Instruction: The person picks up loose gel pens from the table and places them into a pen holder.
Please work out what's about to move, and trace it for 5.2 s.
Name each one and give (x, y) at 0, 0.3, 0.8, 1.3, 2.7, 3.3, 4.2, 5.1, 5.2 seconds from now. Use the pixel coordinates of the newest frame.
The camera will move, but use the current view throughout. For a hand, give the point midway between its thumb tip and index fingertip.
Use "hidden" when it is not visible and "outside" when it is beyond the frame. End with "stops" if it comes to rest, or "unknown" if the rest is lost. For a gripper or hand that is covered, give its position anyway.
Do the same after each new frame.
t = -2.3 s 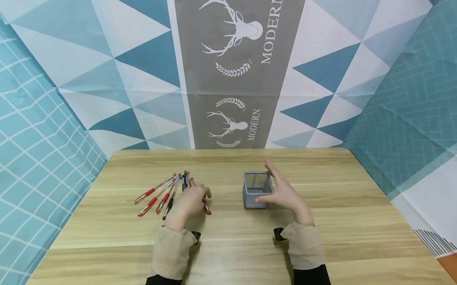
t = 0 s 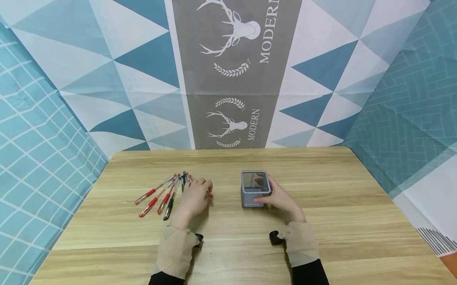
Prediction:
red gel pen: (201, 185) (202, 181) (203, 174) (206, 173) (239, 181) (242, 186) (243, 187) (246, 189) (246, 189)
left hand: (205, 196) (202, 184) (200, 173) (198, 164) (232, 174) (237, 178) (240, 186) (226, 188) (220, 190)

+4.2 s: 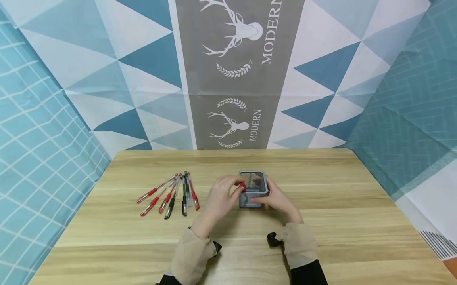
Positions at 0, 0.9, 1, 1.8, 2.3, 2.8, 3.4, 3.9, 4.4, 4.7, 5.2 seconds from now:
red gel pen: (193, 192) (193, 192) (193, 192) (192, 187) (193, 187) (193, 188) (193, 189) (194, 188) (198, 182) (200, 179) (201, 174)
left hand: (241, 185) (227, 188) (221, 190) (197, 200) (196, 204) (195, 204) (198, 201) (202, 201) (205, 187) (201, 180) (199, 172)

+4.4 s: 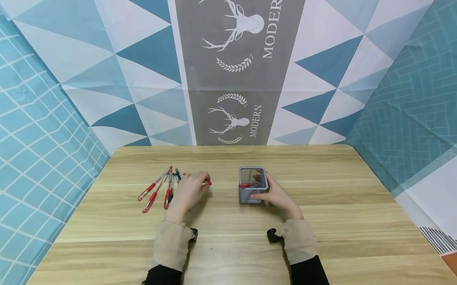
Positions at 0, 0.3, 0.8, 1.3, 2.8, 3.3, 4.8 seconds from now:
red gel pen: (198, 179) (201, 175) (201, 171) (205, 171) (236, 177) (242, 181) (246, 183)
left hand: (205, 184) (201, 176) (199, 169) (201, 166) (224, 171) (233, 179) (237, 180)

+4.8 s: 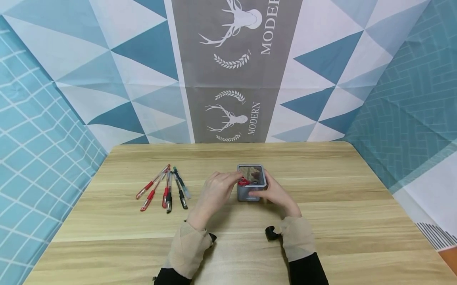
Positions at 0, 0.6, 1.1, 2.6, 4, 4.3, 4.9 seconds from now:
left hand: (236, 178) (229, 175) (209, 174) (186, 195) (187, 193) (188, 193) (189, 188)

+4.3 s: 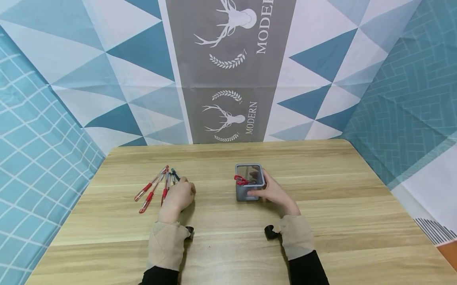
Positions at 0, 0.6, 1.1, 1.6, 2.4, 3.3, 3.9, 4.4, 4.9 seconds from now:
dark green pen with translucent cap: (179, 180) (179, 179) (179, 179) (182, 177) (189, 166) (194, 167) (197, 170) (199, 169) (203, 167)
left hand: (187, 194) (187, 188) (184, 188) (187, 187) (196, 176) (192, 165) (194, 165) (195, 164) (197, 162)

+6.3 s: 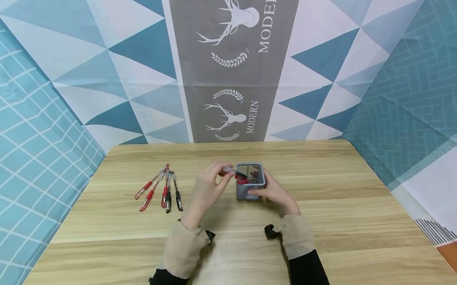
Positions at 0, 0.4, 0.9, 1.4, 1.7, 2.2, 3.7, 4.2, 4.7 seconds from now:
dark green pen with translucent cap: (236, 173) (241, 177) (243, 178) (245, 179) stops
left hand: (230, 172) (235, 174) (236, 176) (240, 178) (241, 179) (243, 182) (244, 182) (240, 177) (225, 169)

